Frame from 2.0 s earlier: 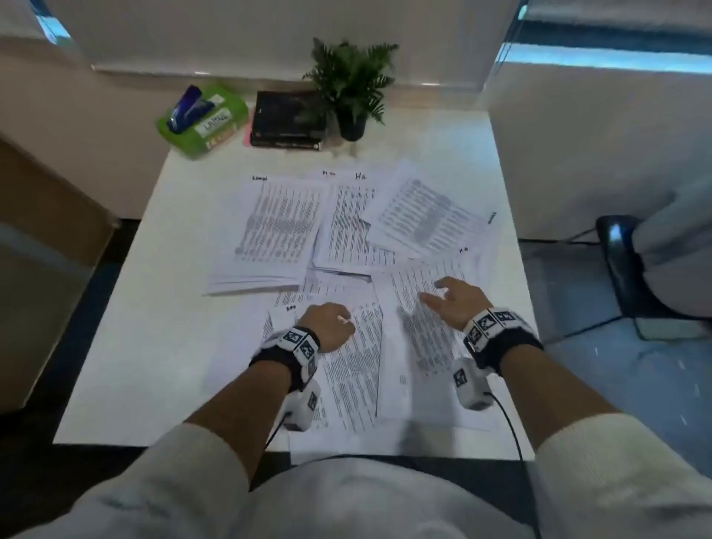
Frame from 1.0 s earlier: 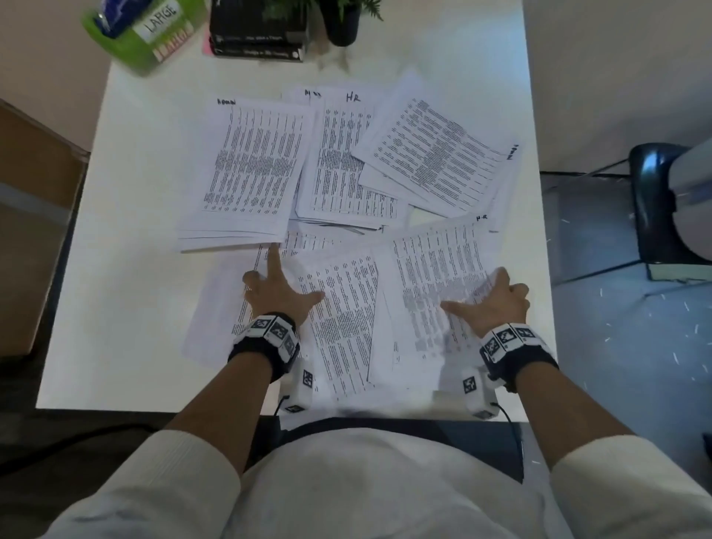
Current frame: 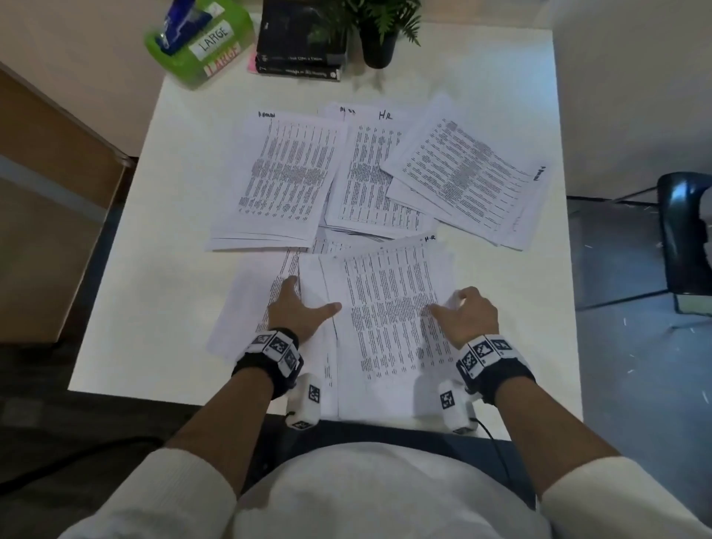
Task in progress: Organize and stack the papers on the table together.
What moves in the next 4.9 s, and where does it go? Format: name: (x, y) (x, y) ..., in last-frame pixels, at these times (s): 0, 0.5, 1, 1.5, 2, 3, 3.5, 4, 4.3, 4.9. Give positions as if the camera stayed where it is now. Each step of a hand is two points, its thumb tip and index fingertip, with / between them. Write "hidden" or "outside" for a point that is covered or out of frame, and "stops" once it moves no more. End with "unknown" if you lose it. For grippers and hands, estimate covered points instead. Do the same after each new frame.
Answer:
printed sheets marked HR: (387, 328) (363, 326) (387, 326) (480, 331) (494, 328) stops
printed sheets marked Admin: (250, 306) (250, 306) (250, 306) (250, 306) (308, 306) (334, 314) (341, 321) (349, 330) (351, 326) (444, 318)
left hand: (337, 302)/(292, 278) (318, 305)/(280, 287) (360, 301)/(326, 277) (440, 303)/(440, 283) (327, 274)/(324, 270) (322, 287)/(282, 275) (327, 294)/(287, 270) (334, 300)/(295, 276) (337, 292)/(296, 277) (394, 288)/(400, 266)
right hand: (427, 305)/(454, 300) (395, 317)/(435, 308) (413, 317)/(448, 309) (511, 323)/(543, 319) (453, 288)/(464, 274) (372, 292)/(402, 285) (373, 297)/(404, 292) (377, 302)/(397, 300) (388, 295)/(403, 285) (487, 287)/(510, 284)

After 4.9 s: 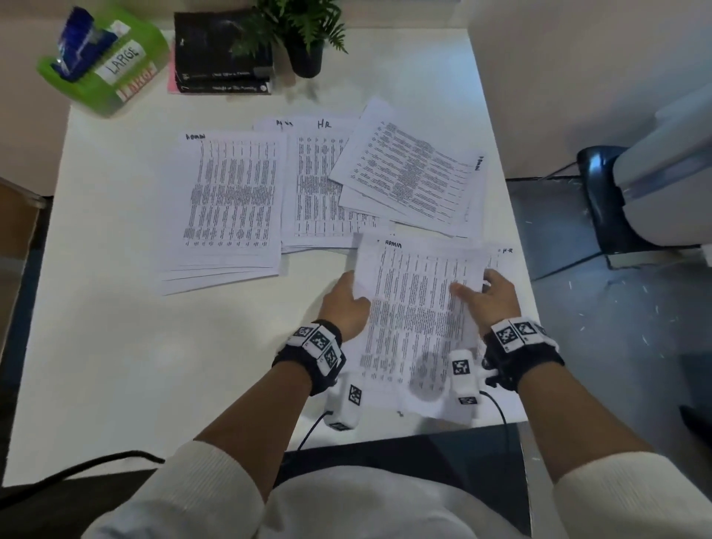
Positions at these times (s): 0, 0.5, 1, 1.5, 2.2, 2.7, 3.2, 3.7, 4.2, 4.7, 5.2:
printed sheets marked Admin: (417, 320) (454, 304) (454, 304) (454, 304) (454, 304) (454, 304) hidden hidden hidden hidden hidden
printed sheets marked Admin: (225, 208) (225, 208) (225, 208) (236, 199) (243, 210) (315, 243) (445, 313) (455, 325) stops
printed sheets marked Admin: (411, 172) (411, 172) (411, 172) (411, 172) (411, 172) (411, 172) (411, 172) (411, 172) (411, 172) (407, 163) (396, 153)
left hand: (362, 298)/(365, 275) (381, 289)/(378, 275) (238, 225)/(236, 218) (209, 225)/(170, 204) (195, 235)/(175, 233) (260, 247)/(257, 222) (395, 298)/(401, 285) (388, 261)/(379, 282) (402, 205)/(389, 197) (410, 192)/(413, 190) (393, 167)/(378, 157)
right hand: (451, 281)/(471, 274) (493, 276)/(517, 259) (333, 234)/(340, 229) (255, 239)/(272, 212) (265, 225)/(284, 199) (341, 235)/(347, 235) (491, 297)/(501, 304) (488, 256)/(500, 254) (424, 194)/(431, 184) (432, 166)/(448, 141) (436, 154)/(450, 142)

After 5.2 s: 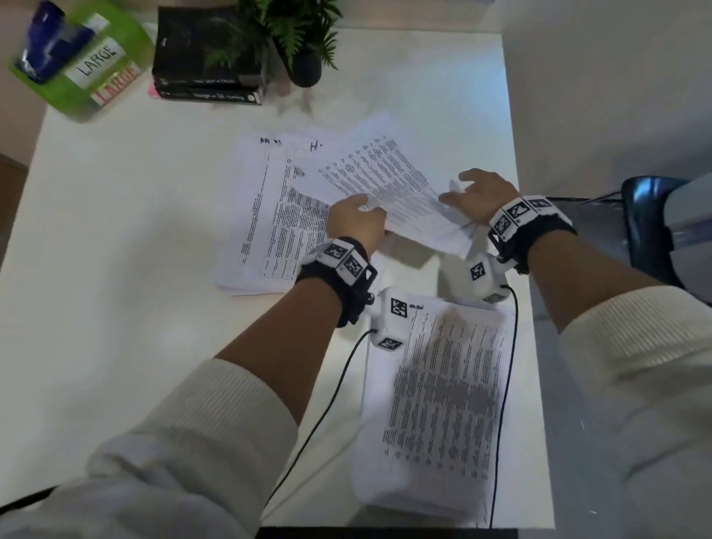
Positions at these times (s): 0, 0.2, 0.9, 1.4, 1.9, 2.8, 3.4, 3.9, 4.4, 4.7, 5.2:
printed sheets marked Admin: (389, 191) (390, 199) (384, 314) (366, 360) (380, 362) (442, 426) (429, 425) stops
printed sheets marked HR: (278, 220) (278, 220) (278, 220) (278, 220) (278, 220) (278, 220) (307, 220) (294, 214) (286, 216) (283, 219) (286, 233)
left hand: (381, 212)/(366, 196) (363, 217)/(361, 187) (322, 311)/(302, 252) (360, 287)/(370, 262) (314, 331)/(332, 304) (364, 385)/(351, 398) (266, 241)/(251, 222) (269, 251)/(244, 232) (277, 237)/(241, 223) (288, 249)/(263, 239) (285, 259)/(263, 231)
right hand: (438, 196)/(459, 178) (454, 188)/(471, 183) (438, 294)/(434, 275) (378, 299)/(373, 304) (438, 338)/(454, 314) (463, 325)/(450, 319) (365, 237)/(382, 228) (347, 227)/(377, 225) (354, 229)/(398, 203) (348, 237)/(364, 239) (340, 250)/(360, 235)

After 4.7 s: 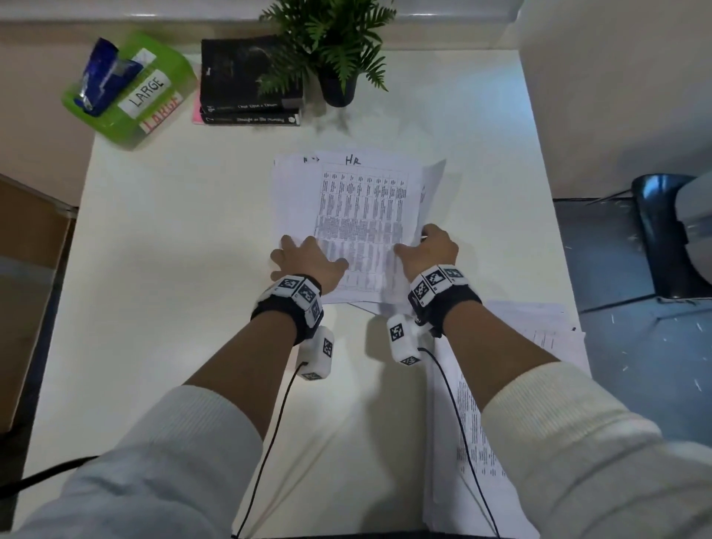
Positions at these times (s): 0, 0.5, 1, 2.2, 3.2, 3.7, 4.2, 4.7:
printed sheets marked HR: (358, 231) (366, 243) (395, 296) (403, 295) (494, 404) (477, 400) (485, 412) (486, 434)
left hand: (342, 260)/(314, 253) (343, 270)/(316, 244) (343, 295)/(311, 286) (381, 303)/(339, 312) (424, 359)/(398, 325) (455, 367)/(415, 320) (450, 361)/(430, 385) (354, 288)/(327, 273)
right hand: (398, 246)/(414, 247) (395, 259)/(410, 243) (424, 314)/(441, 289) (418, 315)/(451, 304) (554, 426)/(555, 413) (535, 387)/(558, 377) (557, 378)/(578, 384) (444, 281)/(458, 272)

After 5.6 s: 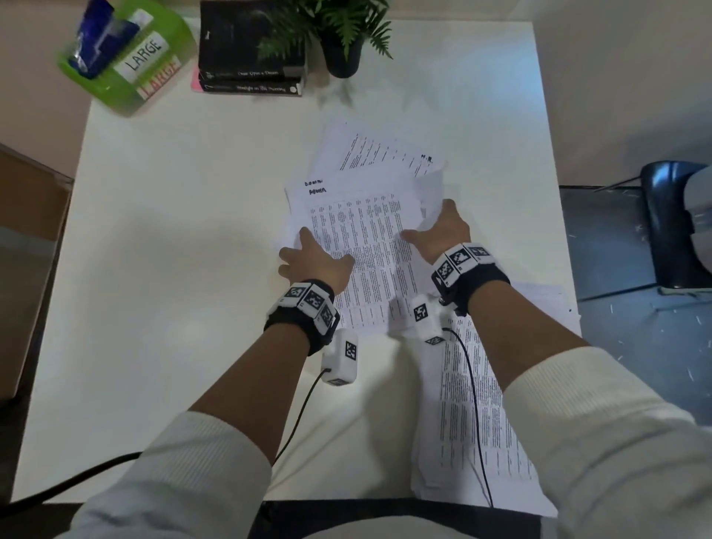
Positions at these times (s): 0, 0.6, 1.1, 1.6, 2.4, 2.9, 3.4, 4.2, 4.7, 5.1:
printed sheets marked Admin: (365, 244) (334, 204) (417, 266) (482, 386) (471, 377) (494, 343) stops
printed sheets marked HR: (378, 153) (378, 153) (378, 153) (378, 153) (378, 153) (378, 153) (378, 153) (355, 214) (341, 230) (355, 284)
left hand: (348, 253)/(303, 232) (287, 222)/(267, 201) (366, 268)/(352, 213) (444, 390)/(433, 384) (443, 343)/(429, 326) (420, 315)/(395, 292) (308, 219)/(284, 200) (339, 227)/(297, 222) (328, 264)/(331, 236) (299, 271)/(297, 277)
right hand: (406, 230)/(439, 212) (379, 206)/(387, 192) (468, 274)/(481, 257) (535, 368)/(557, 382) (505, 353)/(556, 338) (509, 318)/(542, 303) (397, 232)/(425, 221) (352, 230)/(376, 240) (361, 228)/(391, 240) (388, 274)/(395, 262)

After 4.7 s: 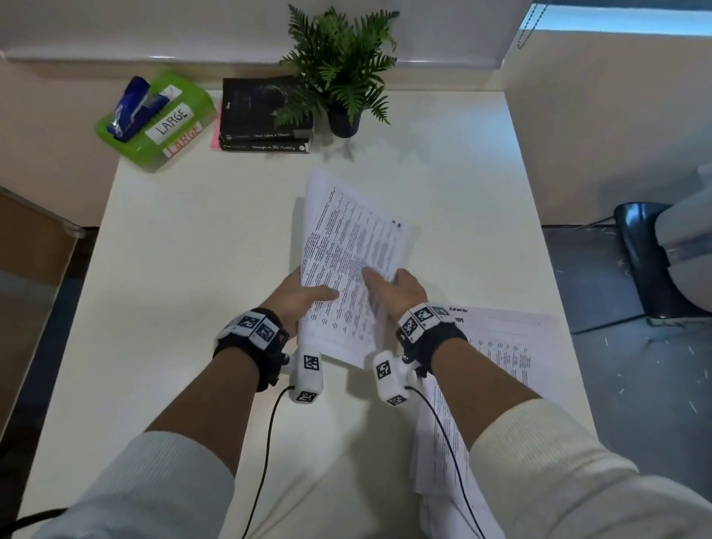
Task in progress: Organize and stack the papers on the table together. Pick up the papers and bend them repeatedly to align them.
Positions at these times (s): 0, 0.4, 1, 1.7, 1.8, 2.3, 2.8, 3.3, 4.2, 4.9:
printed sheets marked HR: (348, 270) (362, 322) (470, 405) (427, 375) (400, 359) (378, 352) (375, 357) (378, 355) (383, 350) (396, 279)
left hand: (339, 300)/(340, 275) (311, 309)/(308, 314) (407, 410)/(411, 411) (393, 329)/(365, 306) (359, 319)/(320, 296) (346, 327)/(310, 334) (353, 340)/(304, 337) (355, 338)/(311, 323) (346, 344)/(336, 322) (354, 289)/(338, 273)
right hand: (368, 267)/(394, 278) (394, 309)/(399, 298) (505, 393)/(508, 389) (459, 353)/(482, 351) (447, 339)/(469, 340) (407, 339)/(431, 344) (406, 348)/(430, 341) (406, 348)/(432, 341) (410, 343)/(435, 318) (438, 294)/(450, 276)

